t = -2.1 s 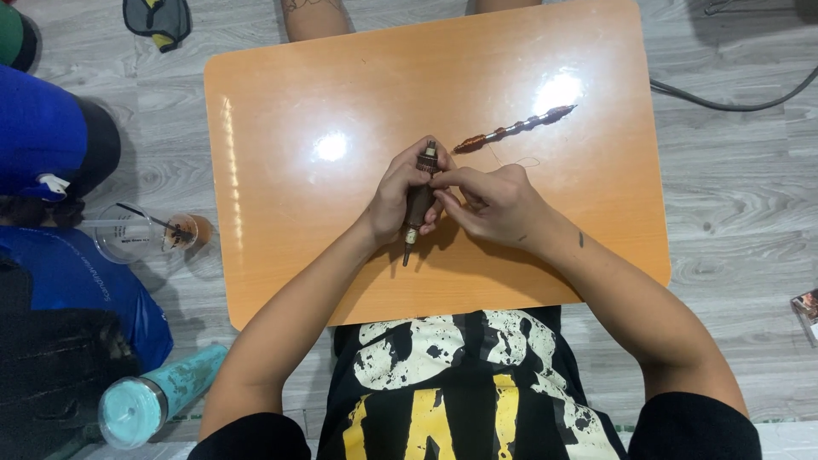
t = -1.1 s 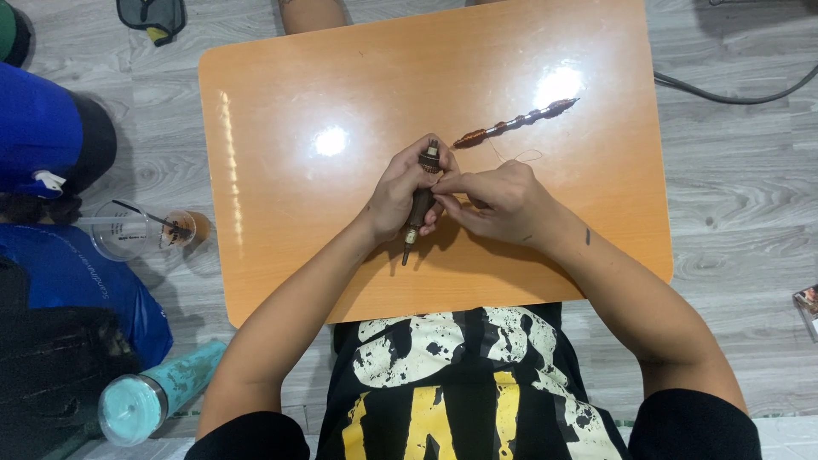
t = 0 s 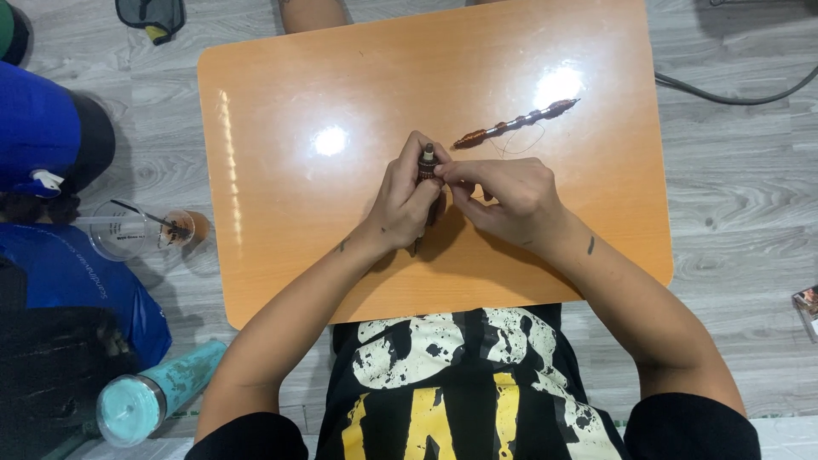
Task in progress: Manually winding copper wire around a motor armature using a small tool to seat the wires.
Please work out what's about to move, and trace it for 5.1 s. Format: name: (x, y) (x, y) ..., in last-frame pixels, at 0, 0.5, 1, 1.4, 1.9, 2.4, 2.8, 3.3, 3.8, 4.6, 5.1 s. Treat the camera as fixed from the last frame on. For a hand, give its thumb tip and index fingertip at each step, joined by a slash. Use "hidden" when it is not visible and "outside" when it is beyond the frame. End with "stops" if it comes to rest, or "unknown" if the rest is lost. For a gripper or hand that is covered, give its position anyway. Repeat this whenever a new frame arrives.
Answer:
thin copper wire strand: (437, 171) (442, 181) (430, 182) (437, 178) (443, 174) (446, 171) (450, 162) (454, 152) (455, 150) (453, 156) (452, 160)
left hand: (436, 179)/(447, 162) (440, 186)/(451, 168) (424, 164)/(427, 149) (425, 177)/(436, 159) (428, 184)/(441, 155) (432, 181)/(444, 156) (434, 183)/(446, 164) (444, 177)/(466, 148) (439, 177)/(466, 160) (433, 179)/(467, 173) (440, 181)/(456, 187)
right hand: (458, 173)/(448, 178) (458, 179)/(448, 181) (436, 186)/(431, 179) (447, 177)/(442, 178) (456, 173)/(452, 171) (456, 169)/(454, 170) (460, 158)/(456, 159) (465, 149)/(458, 146) (467, 149)/(463, 144) (461, 155)/(451, 152) (460, 155)/(452, 153)

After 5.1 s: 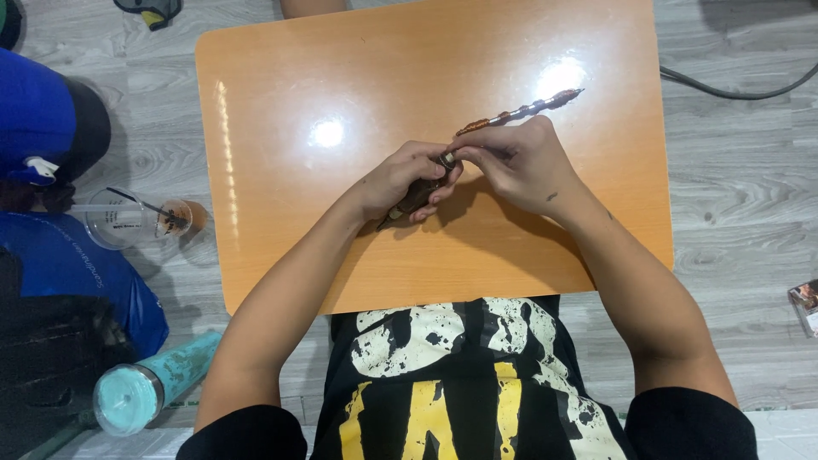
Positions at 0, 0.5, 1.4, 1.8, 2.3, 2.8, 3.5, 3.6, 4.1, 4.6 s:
thin copper wire strand: (452, 151) (454, 153) (453, 154) (453, 154) (449, 156) (441, 159) (432, 163) (430, 163) (434, 168) (435, 171)
left hand: (439, 172)/(456, 179) (439, 178)/(451, 184) (437, 179)/(449, 183) (438, 175)/(447, 184) (434, 158)/(446, 168) (432, 146)/(441, 156) (435, 135)/(446, 159) (432, 138)/(446, 159) (432, 157)/(444, 149) (434, 159)/(443, 151)
right hand: (460, 146)/(452, 144) (460, 149)/(452, 149) (460, 149)/(452, 149) (460, 150)/(452, 148) (463, 154)/(453, 151) (455, 159)/(447, 154) (442, 167)/(435, 162) (445, 167)/(434, 160) (443, 171)/(433, 163) (443, 175)/(433, 168)

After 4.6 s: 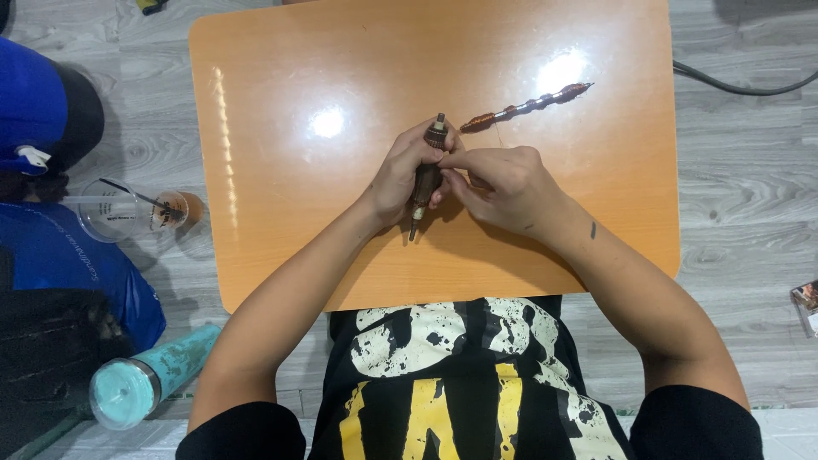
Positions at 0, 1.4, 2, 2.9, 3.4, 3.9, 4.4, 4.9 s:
brown motor armature: (427, 176) (434, 173) (435, 174) (439, 175) (435, 191) (427, 223) stops
thin copper wire strand: (441, 165) (447, 144) (451, 147) (452, 150) (471, 138) (465, 192) (462, 197) (461, 200)
left hand: (440, 152)/(450, 144) (444, 155)/(455, 147) (445, 156)/(456, 150) (443, 158)/(461, 153) (451, 176)/(464, 169) (439, 212)/(459, 210) stops
right hand: (450, 169)/(440, 162) (460, 146)/(453, 136) (463, 149)/(454, 139) (462, 148)/(455, 145) (486, 133)/(471, 130) (465, 190)/(464, 180) (467, 196)/(467, 185) (469, 200)/(463, 192)

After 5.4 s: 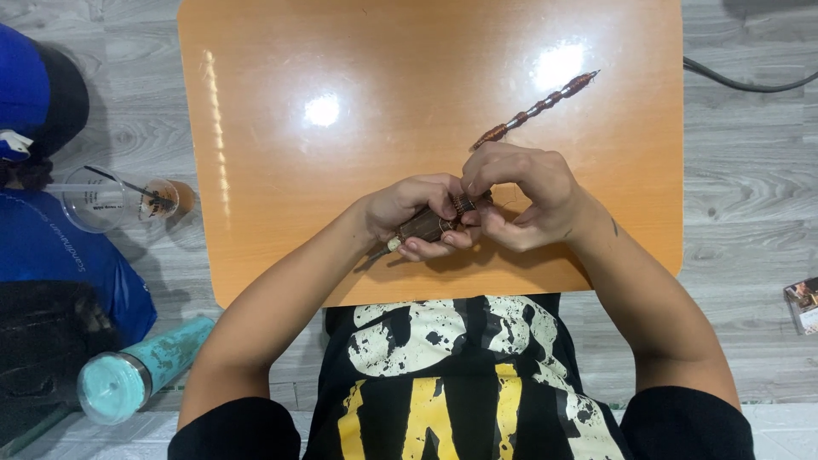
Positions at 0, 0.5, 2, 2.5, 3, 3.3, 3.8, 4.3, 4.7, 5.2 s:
brown motor armature: (429, 222) (430, 223) (430, 174) (438, 179) (444, 188) (444, 191) (430, 186) (446, 163) (438, 168) (431, 166)
thin copper wire strand: (470, 195) (472, 196) (478, 133) (490, 112) (497, 108) (490, 114) (450, 133) (470, 142) (467, 158) (450, 159)
left hand: (448, 210)/(465, 211) (446, 211)/(464, 212) (444, 143)/(457, 143) (458, 157)/(469, 160) (469, 165)/(470, 176) (474, 174)/(467, 186) (449, 152)/(463, 168) (461, 157)/(465, 168) (456, 166)/(463, 169) (437, 139)/(447, 145)
right hand: (476, 193)/(473, 188) (475, 196)/(478, 186) (490, 126)/(490, 134) (511, 95)/(507, 107) (521, 93)/(508, 94) (515, 104)/(501, 100) (465, 143)/(454, 131) (479, 138)/(470, 133) (486, 148)/(468, 158) (464, 153)/(449, 153)

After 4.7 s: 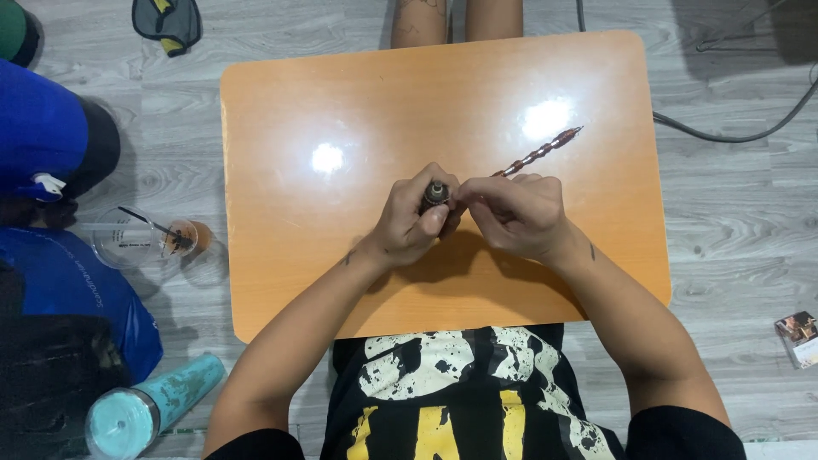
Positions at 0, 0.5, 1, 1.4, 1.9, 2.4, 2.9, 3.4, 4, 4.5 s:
brown motor armature: (433, 204) (427, 203) (422, 200) (421, 197) (422, 199) (428, 193) (425, 189) (428, 190) (425, 247) (423, 256)
thin copper wire strand: (458, 195) (444, 197) (437, 194) (433, 193) (431, 199) (445, 200) (436, 192) (438, 188) (461, 221) (459, 233)
left hand: (449, 203)/(455, 206) (432, 180)/(441, 186) (432, 182)/(437, 171) (431, 177)/(435, 166) (431, 176)/(436, 168) (438, 191)/(444, 187) (435, 185)/(441, 181) (437, 188)/(443, 187) (440, 239)/(457, 234) (432, 250)/(451, 248)
right hand: (474, 188)/(459, 196) (455, 192)/(442, 192) (448, 194)/(434, 191) (444, 194)/(432, 191) (442, 198)/(433, 196) (455, 193)/(448, 202) (449, 190)/(440, 195) (453, 187)/(442, 194) (464, 225)/(475, 227) (458, 236)/(472, 242)

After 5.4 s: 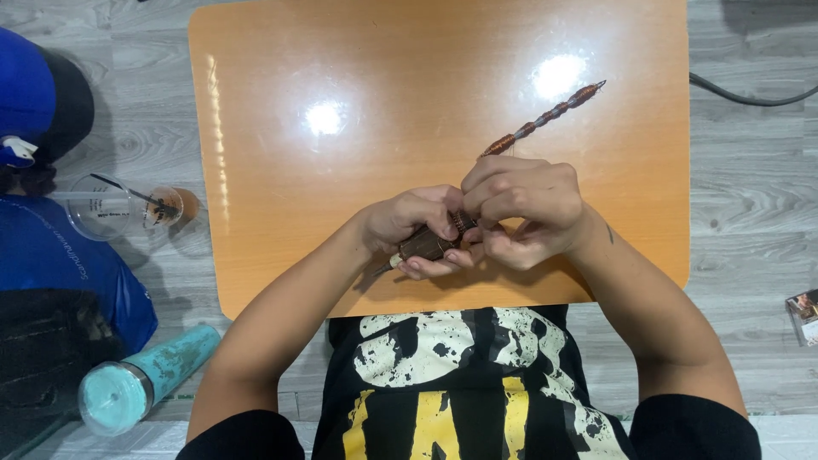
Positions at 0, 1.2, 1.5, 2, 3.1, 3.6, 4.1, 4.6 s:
brown motor armature: (432, 236) (439, 209) (428, 176) (424, 167) (439, 177) (439, 182) (438, 185) (437, 188)
thin copper wire strand: (474, 215) (492, 180) (460, 173) (444, 163) (463, 153) (466, 140) (471, 137) (472, 136)
left hand: (446, 229)/(465, 230) (450, 196)/(463, 188) (438, 153)/(446, 144) (429, 144)/(438, 132) (448, 162)/(476, 146) (451, 168)/(483, 147) (447, 173)/(481, 150) (448, 177)/(472, 172)
right hand: (474, 212)/(489, 230) (490, 174)/(500, 174) (462, 173)/(470, 163) (455, 165)/(451, 162) (476, 141)/(463, 146) (477, 136)/(470, 132) (478, 130)/(468, 129) (483, 128)/(476, 128)

